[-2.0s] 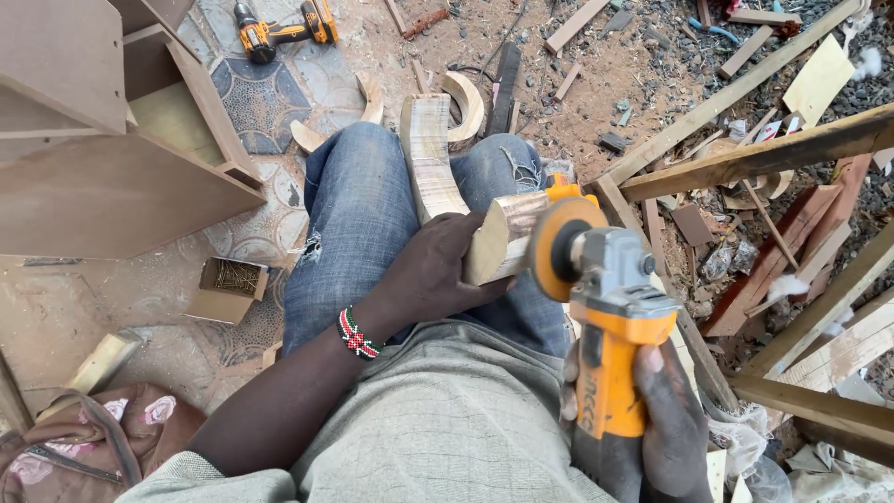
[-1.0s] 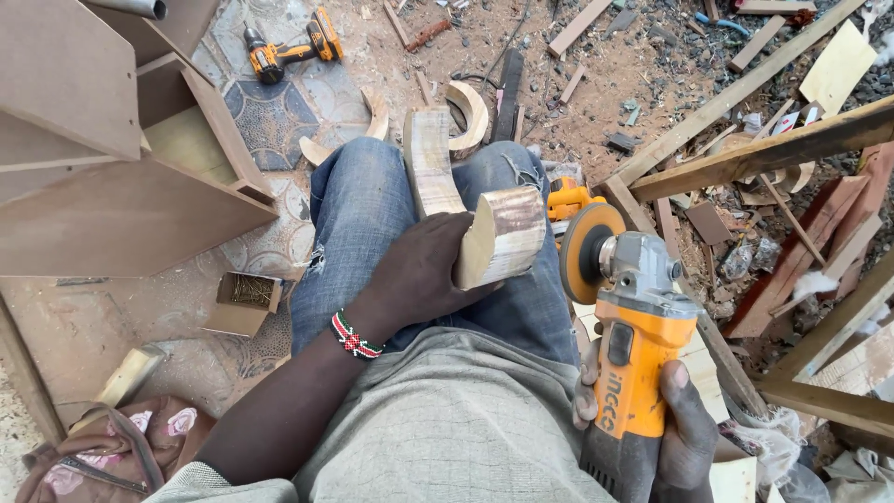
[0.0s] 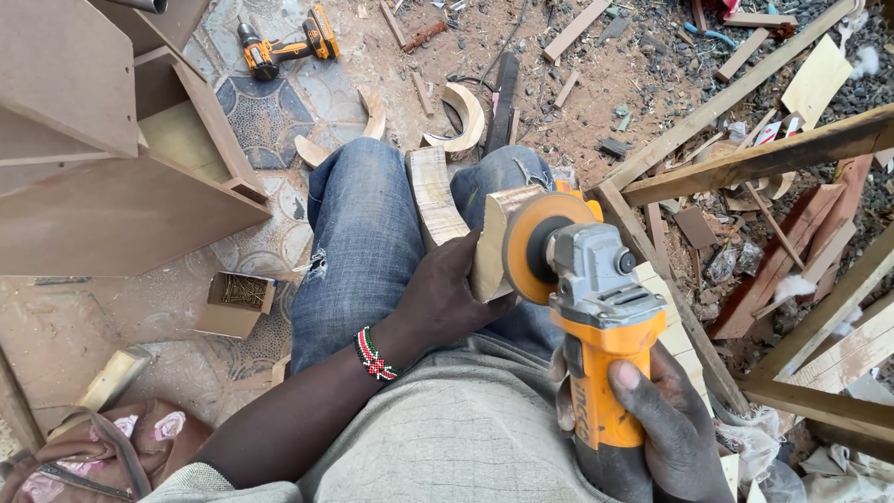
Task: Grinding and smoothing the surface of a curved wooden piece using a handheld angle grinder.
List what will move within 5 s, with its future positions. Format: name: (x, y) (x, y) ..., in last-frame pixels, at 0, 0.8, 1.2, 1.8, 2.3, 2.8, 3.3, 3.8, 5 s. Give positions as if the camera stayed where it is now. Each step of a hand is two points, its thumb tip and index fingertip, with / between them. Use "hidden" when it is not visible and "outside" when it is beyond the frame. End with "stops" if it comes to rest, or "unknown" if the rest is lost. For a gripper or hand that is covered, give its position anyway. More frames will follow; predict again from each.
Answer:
orange angle grinder: (603, 342) (626, 337) (631, 336) (633, 342) (616, 352) (609, 358) (592, 355) (606, 351) (590, 342)
left hand: (515, 296)/(504, 234) (516, 301)/(506, 242) (515, 305)/(501, 253) (513, 309)/(502, 254) (514, 307)/(506, 248) (514, 305)/(503, 239) (508, 304)/(501, 239) (510, 302)/(493, 229) (519, 311)/(504, 238)
right hand: (623, 364)/(573, 327) (650, 349)/(595, 316) (664, 337)/(610, 305) (665, 348)/(602, 322) (646, 363)/(586, 330) (632, 373)/(581, 332) (618, 376)/(574, 327) (630, 368)/(586, 325) (615, 364)/(570, 318)

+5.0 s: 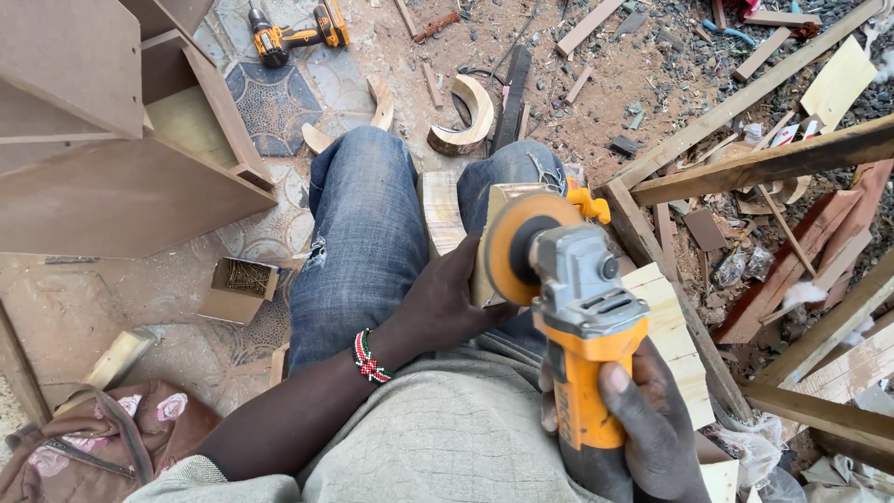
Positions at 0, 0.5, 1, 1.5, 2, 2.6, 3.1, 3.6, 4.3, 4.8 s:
orange angle grinder: (590, 342) (586, 341) (602, 340) (621, 333) (638, 335) (594, 344) (593, 350) (602, 340) (611, 337) (598, 349)
curved wooden piece: (482, 235) (478, 241) (481, 247) (487, 245) (487, 250) (483, 255) (484, 256) (486, 263) (476, 259) (470, 262)
left hand: (520, 309)/(508, 235) (517, 309)/(503, 243) (517, 312)/(501, 252) (515, 314)/(499, 254) (515, 319)/(496, 261) (517, 319)/(504, 259) (517, 320)/(504, 253) (515, 326)/(507, 262) (499, 305)/(496, 261) (493, 305)/(492, 263)
right hand: (613, 365)/(570, 318) (612, 360)/(570, 315) (628, 354)/(587, 311) (649, 341)/(591, 311) (679, 333)/(614, 318) (627, 352)/(581, 319) (627, 356)/(572, 333) (642, 335)/(581, 325) (654, 332)/(586, 333) (639, 348)/(572, 333)

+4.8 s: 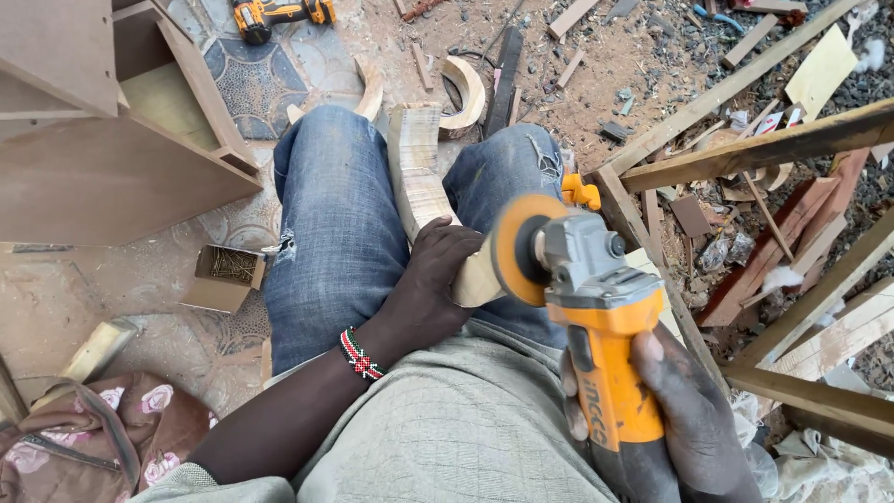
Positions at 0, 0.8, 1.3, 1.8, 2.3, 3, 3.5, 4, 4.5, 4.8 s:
orange angle grinder: (603, 335) (591, 335) (594, 329) (597, 310) (683, 306) (684, 320) (692, 326) (636, 320) (627, 288) (602, 276)
curved wooden piece: (468, 249) (471, 236) (473, 231) (468, 227) (465, 216) (456, 225) (458, 226) (464, 224) (452, 196) (468, 214)
left hand: (491, 292)/(491, 249) (499, 295)/(484, 235) (507, 294)/(490, 234) (509, 289)/(484, 237) (487, 263)/(459, 211) (476, 141)/(467, 143) (477, 168)/(441, 149) (492, 292)/(459, 216) (506, 246)/(451, 199) (411, 200)/(473, 200)
right hand: (646, 334)/(576, 319) (630, 347)/(578, 319) (627, 342)/(576, 317) (622, 326)/(575, 316) (691, 348)/(634, 274) (696, 359)/(641, 292) (706, 366)/(644, 300) (662, 331)/(604, 295) (646, 306)/(595, 265) (629, 275)/(563, 260)

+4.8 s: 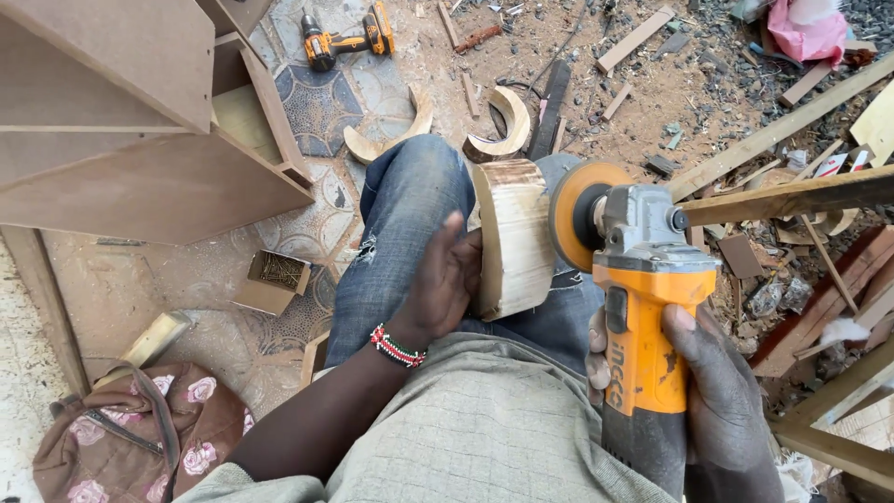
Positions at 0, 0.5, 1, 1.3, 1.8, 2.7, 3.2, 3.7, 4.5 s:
orange angle grinder: (647, 307) (636, 312) (627, 319) (617, 325) (625, 332) (740, 330) (722, 290) (696, 246) (680, 162)
curved wooden piece: (513, 238) (512, 249) (519, 260) (524, 267) (522, 264) (538, 214) (525, 192) (528, 178) (530, 190)
left hand: (460, 221)/(518, 224) (487, 195)/(528, 197) (492, 227)/(499, 210) (515, 252)/(490, 214) (509, 253)/(486, 216) (499, 158)/(541, 197) (507, 115)/(549, 161) (510, 96)/(548, 135) (523, 104)/(559, 143)
right hand: (676, 309)/(608, 289) (665, 315)/(601, 289) (651, 325)/(602, 306) (636, 334)/(594, 305) (645, 342)/(606, 309) (732, 360)/(685, 296) (707, 320)/(698, 275) (665, 279)/(676, 227) (640, 183)/(669, 153)

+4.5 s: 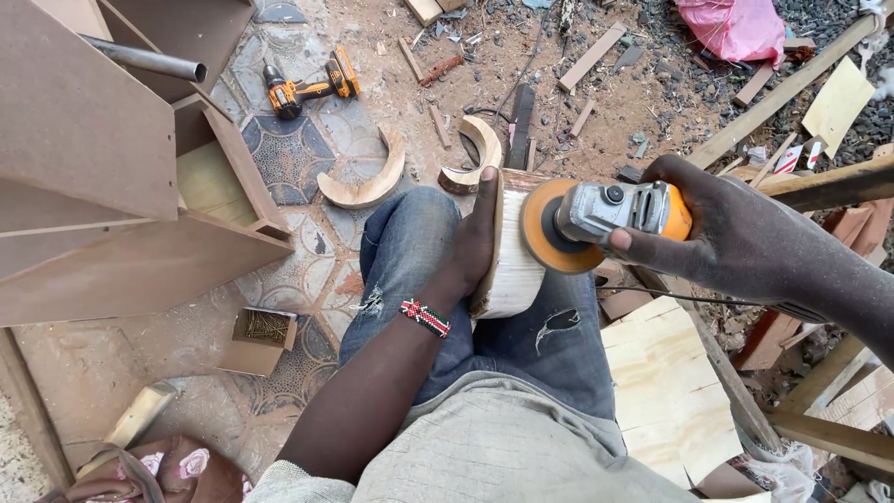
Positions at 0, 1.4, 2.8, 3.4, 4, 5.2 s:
orange angle grinder: (650, 217) (651, 225) (637, 256) (628, 250) (628, 227) (631, 196)
left hand: (491, 169)/(531, 192) (489, 170)/(528, 196) (489, 170)/(547, 197) (493, 171)/(545, 199) (492, 172)/(559, 224) (497, 175)/(550, 206)
right hand: (614, 242)/(638, 204) (618, 234)/(634, 190) (605, 283)/(636, 253) (596, 288)/(616, 223) (602, 278)/(616, 226) (604, 241)/(618, 212)

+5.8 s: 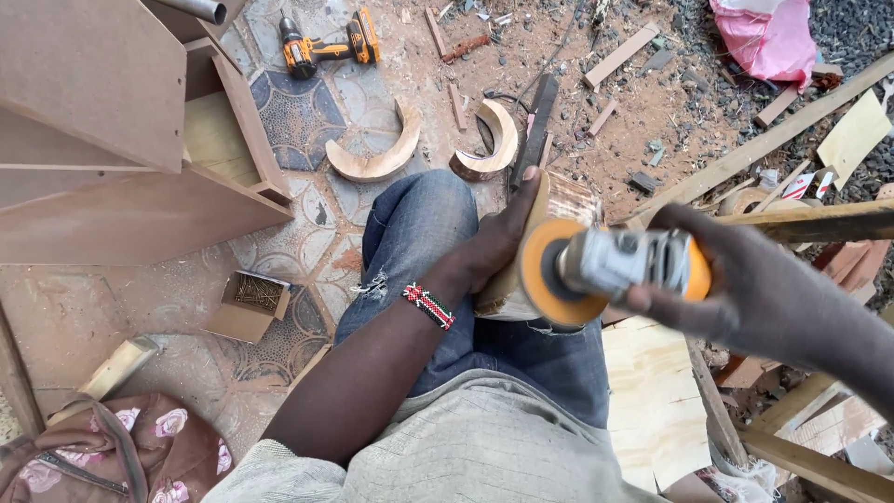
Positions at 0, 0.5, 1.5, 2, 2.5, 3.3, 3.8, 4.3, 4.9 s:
orange angle grinder: (659, 270) (663, 277) (674, 289) (695, 231) (634, 319) (666, 248) (613, 345) (672, 250) (636, 312)
left hand: (534, 171)/(559, 205) (535, 171)/(572, 225) (543, 175)/(578, 224) (546, 178)/(578, 235) (543, 174)/(583, 216) (540, 176)/(598, 222) (544, 174)/(600, 220) (546, 179)/(590, 221) (547, 178)/(581, 214)
right hand: (632, 306)/(647, 252) (632, 313)/(644, 277) (641, 322)/(645, 279) (662, 225)/(673, 179) (597, 356)/(625, 288) (631, 283)/(648, 220) (581, 377)/(626, 314) (638, 278)/(664, 259) (607, 347)/(640, 282)

